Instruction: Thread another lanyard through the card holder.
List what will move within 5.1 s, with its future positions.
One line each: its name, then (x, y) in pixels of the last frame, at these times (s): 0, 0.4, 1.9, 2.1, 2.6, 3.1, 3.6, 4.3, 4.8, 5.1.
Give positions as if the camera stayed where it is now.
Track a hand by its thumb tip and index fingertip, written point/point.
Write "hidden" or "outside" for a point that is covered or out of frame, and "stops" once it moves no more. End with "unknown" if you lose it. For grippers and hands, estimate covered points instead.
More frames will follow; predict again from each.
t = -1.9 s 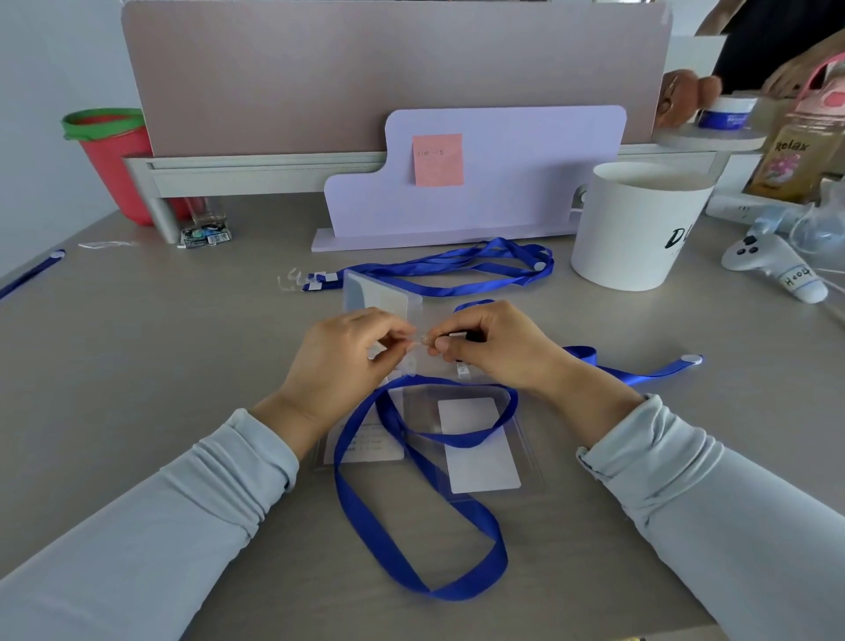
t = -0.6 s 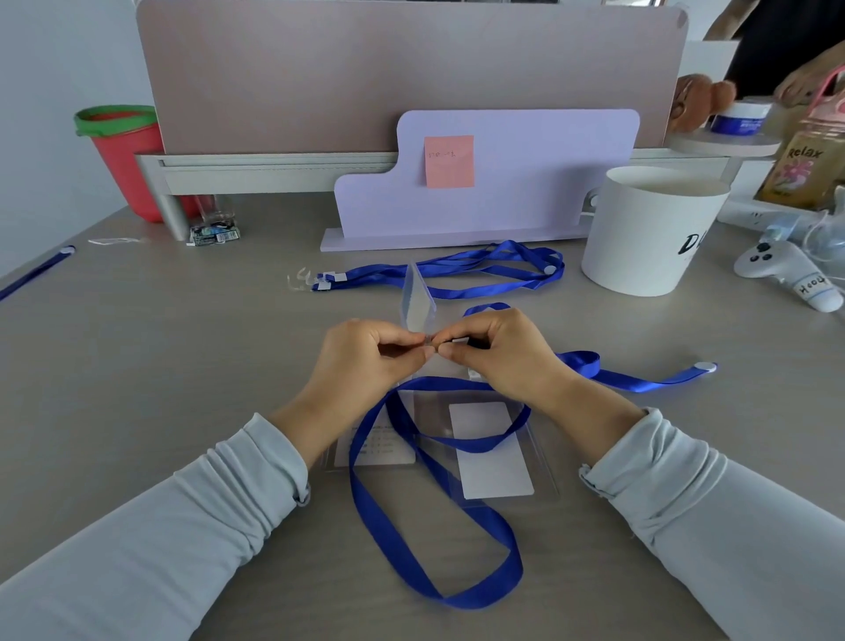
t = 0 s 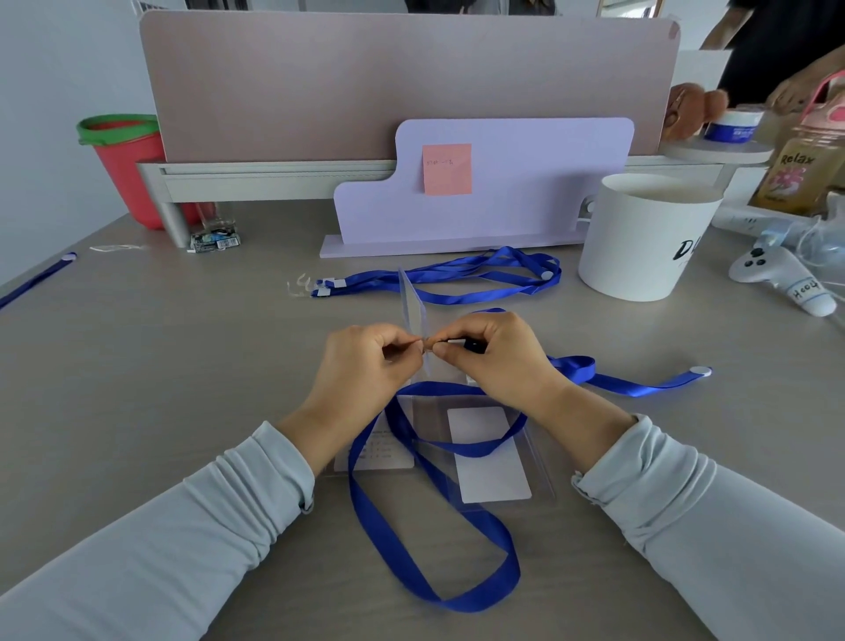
clear card holder with white and blue card: (413, 309) (415, 310) (433, 377) (502, 382) (575, 368) (711, 358) (666, 382) (385, 316) (203, 323) (205, 328)
blue lanyard: (572, 366) (573, 367) (614, 352) (647, 347) (742, 334) outside (831, 435) (822, 416) hidden hidden
left hand: (420, 345)/(428, 342) (421, 337)/(430, 341) (532, 338)/(535, 299) (604, 359)/(601, 314) (655, 331)/(634, 334) (835, 319)/outside (781, 361)/(769, 359) (434, 275)/(421, 269) (231, 297)/(227, 287) (228, 302)/(226, 290)
right hand: (432, 343)/(420, 339) (434, 337)/(421, 332) (602, 227)/(614, 225) (656, 246)/(673, 237) outside outside (844, 395)/(829, 386) (507, 304)/(505, 299) (329, 293)/(322, 291) (298, 294)/(298, 293)

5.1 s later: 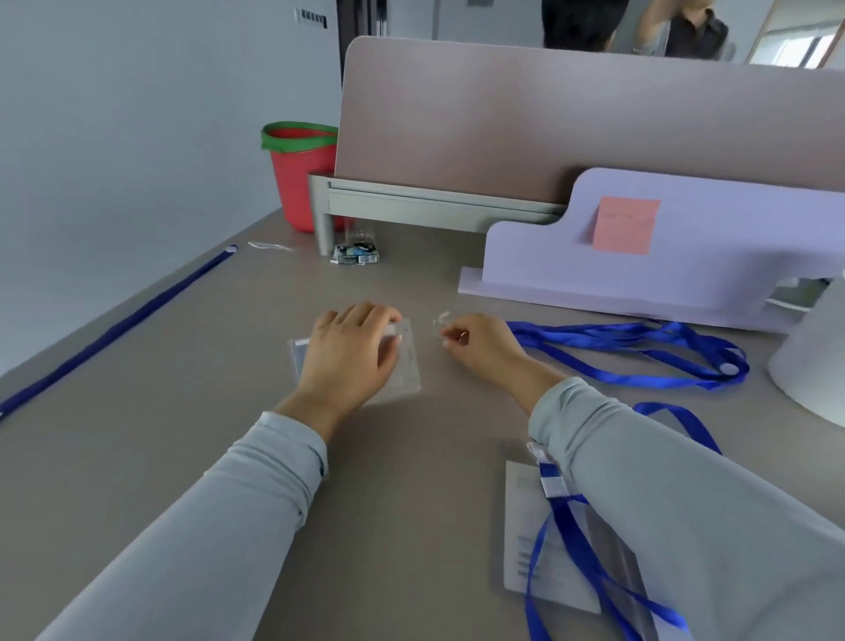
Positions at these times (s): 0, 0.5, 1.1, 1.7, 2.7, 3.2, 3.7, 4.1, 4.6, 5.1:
clear card holder with white and blue card: (363, 362) (373, 366) (414, 382) (433, 389) (423, 394) (436, 380) (452, 394) stops
blue lanyard: (621, 373) (626, 373) (640, 384) (641, 388) (641, 392) stops
left hand: (389, 340)/(389, 326) (394, 344)/(395, 332) (451, 397)/(443, 352) (475, 408)/(462, 352) (473, 394)/(448, 358) (462, 399)/(453, 354) (467, 409)/(453, 401) (481, 388)/(473, 380) (484, 391)/(481, 382) (477, 389)/(478, 390)
right hand: (447, 336)/(443, 333) (447, 349)/(448, 353) (491, 380)/(486, 366) (486, 385)/(492, 372) (480, 400)/(485, 379) (475, 402)/(485, 380) (477, 401)/(473, 389) (479, 395)/(470, 387) (482, 400)/(472, 396) (484, 402)/(476, 398)

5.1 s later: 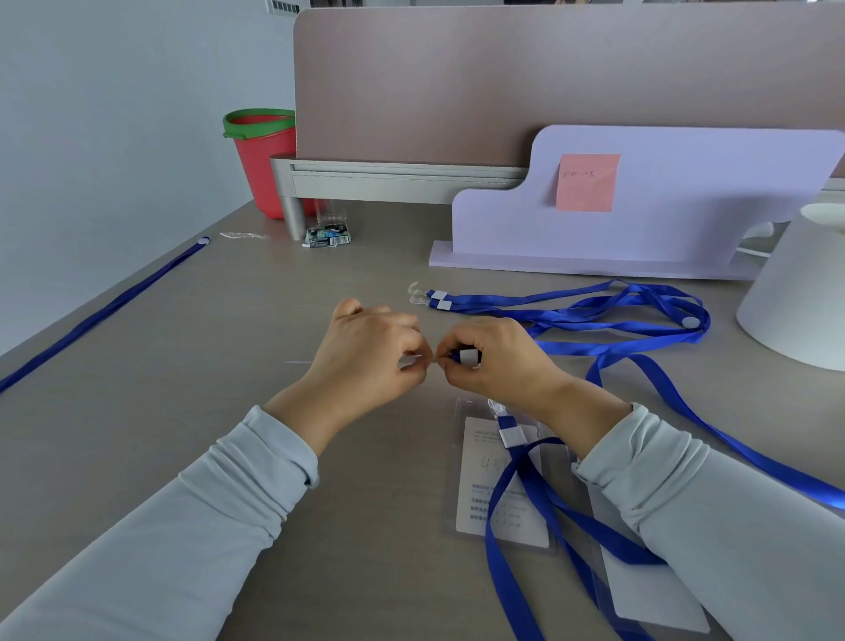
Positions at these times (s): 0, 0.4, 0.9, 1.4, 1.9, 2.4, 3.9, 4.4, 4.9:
clear card holder with white and blue card: (407, 359) (402, 356) (379, 346) (423, 327) (600, 394) (796, 443) (736, 371) (721, 352) (713, 358)
blue lanyard: (607, 348) (608, 347) (609, 327) (630, 318) (721, 320) (729, 328) (811, 282) (776, 265) (780, 278)
left hand: (430, 349)/(434, 351) (426, 347)/(420, 353) (412, 346)/(405, 357) (467, 329)/(464, 329) (688, 340)/(686, 341) outside (807, 280)/(779, 308) (756, 266)/(756, 313) (772, 275)/(779, 294)
right hand: (441, 362)/(434, 360) (436, 358)/(432, 356) (455, 341)/(453, 340) (527, 319)/(523, 326) (722, 374)/(714, 345) outside outside outside outside

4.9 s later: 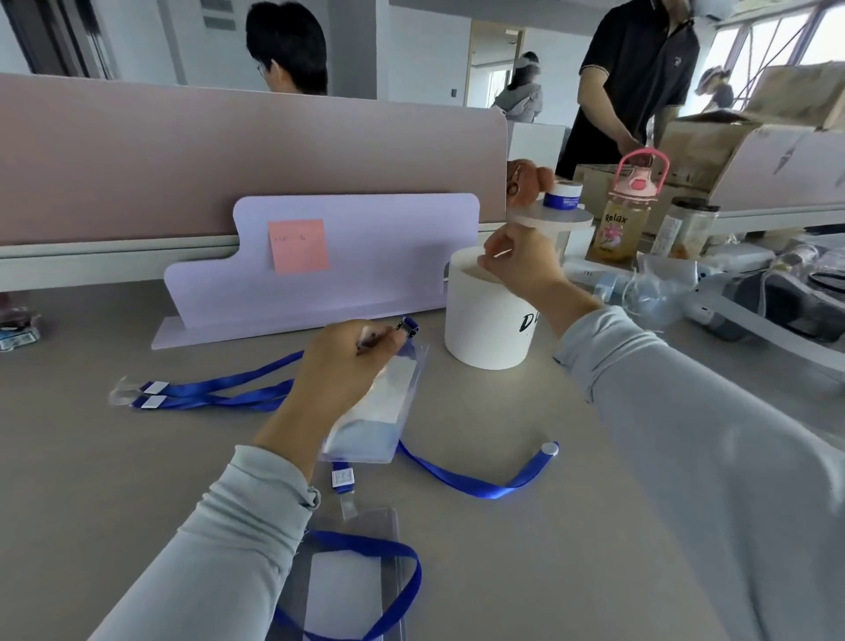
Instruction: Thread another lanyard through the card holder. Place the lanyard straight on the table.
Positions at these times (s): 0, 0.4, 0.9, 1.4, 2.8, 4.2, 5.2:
clear card holder with white and blue card: (376, 403) (278, 408) (23, 523) outside outside outside outside
blue lanyard: (407, 326) (351, 347) (272, 386) outside outside outside outside
left hand: (400, 325)/(410, 339) (322, 315)/(317, 328) (39, 415)/(50, 437) outside outside outside outside
right hand: (482, 257)/(486, 251) (355, 361)/(340, 322) (114, 464)/(128, 441) outside outside outside outside

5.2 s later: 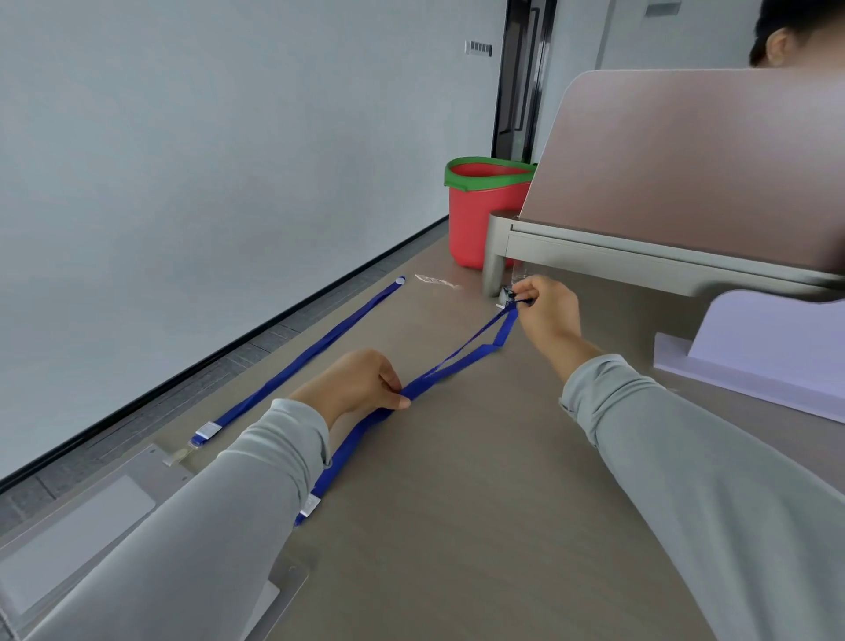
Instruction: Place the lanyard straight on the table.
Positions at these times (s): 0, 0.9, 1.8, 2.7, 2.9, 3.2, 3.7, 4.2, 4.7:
blue lanyard: (420, 386) (422, 389) (410, 396) (389, 402) (378, 414) (386, 410) (399, 393) (392, 404) (396, 401)
left hand: (407, 400)/(401, 387) (405, 407)/(402, 394) (409, 407)/(402, 398) (358, 455)/(365, 433) (341, 460)/(357, 439) (351, 439)/(358, 446) (390, 391)/(388, 403) (410, 377)/(415, 379) (431, 356)/(424, 361)
right hand: (527, 305)/(513, 293) (547, 312)/(539, 308) (531, 318)/(515, 308) (410, 385)/(398, 375) (383, 392)/(393, 388) (400, 386)/(420, 355) (418, 357)/(437, 340) (466, 330)/(463, 324) (478, 310)/(474, 314)

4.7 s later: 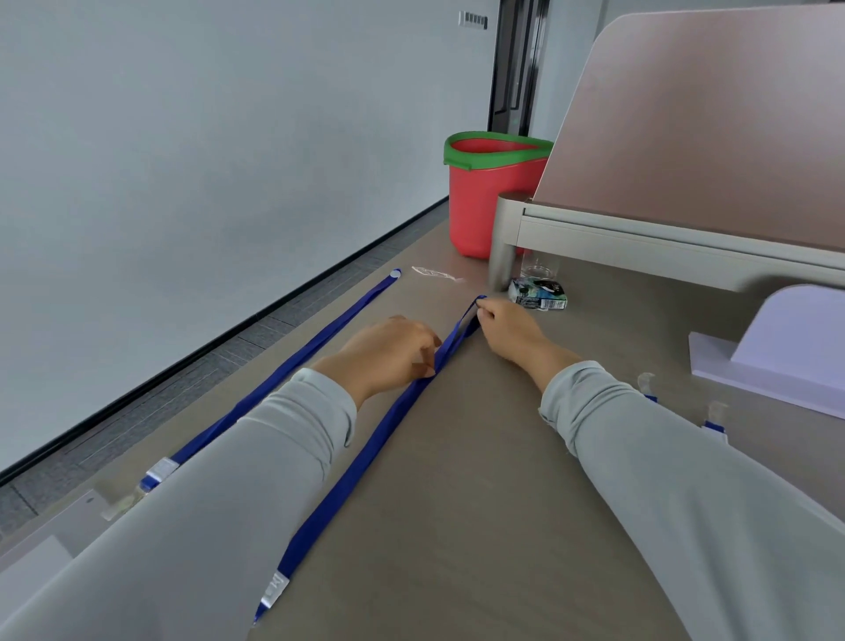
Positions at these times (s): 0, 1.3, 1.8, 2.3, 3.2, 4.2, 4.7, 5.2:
clear card holder with white and blue card: outside outside outside outside outside outside outside (139, 619)
blue lanyard: (393, 416) (389, 428) (387, 424) (387, 425) (386, 430) (381, 425) (368, 448) (361, 434)
left hand: (433, 366)/(425, 370) (448, 373)/(455, 346) (444, 365)/(455, 348) (443, 365)/(449, 344) (442, 364)/(453, 350) (407, 403)/(392, 349) (336, 553)/(340, 490) (242, 620)/(237, 580)
right hand: (486, 308)/(481, 311) (468, 297)/(480, 292) (472, 315)/(465, 308) (458, 326)/(467, 313) (476, 320)/(451, 319) (417, 335)/(417, 320) (385, 402)/(414, 402) (350, 412)/(398, 357)

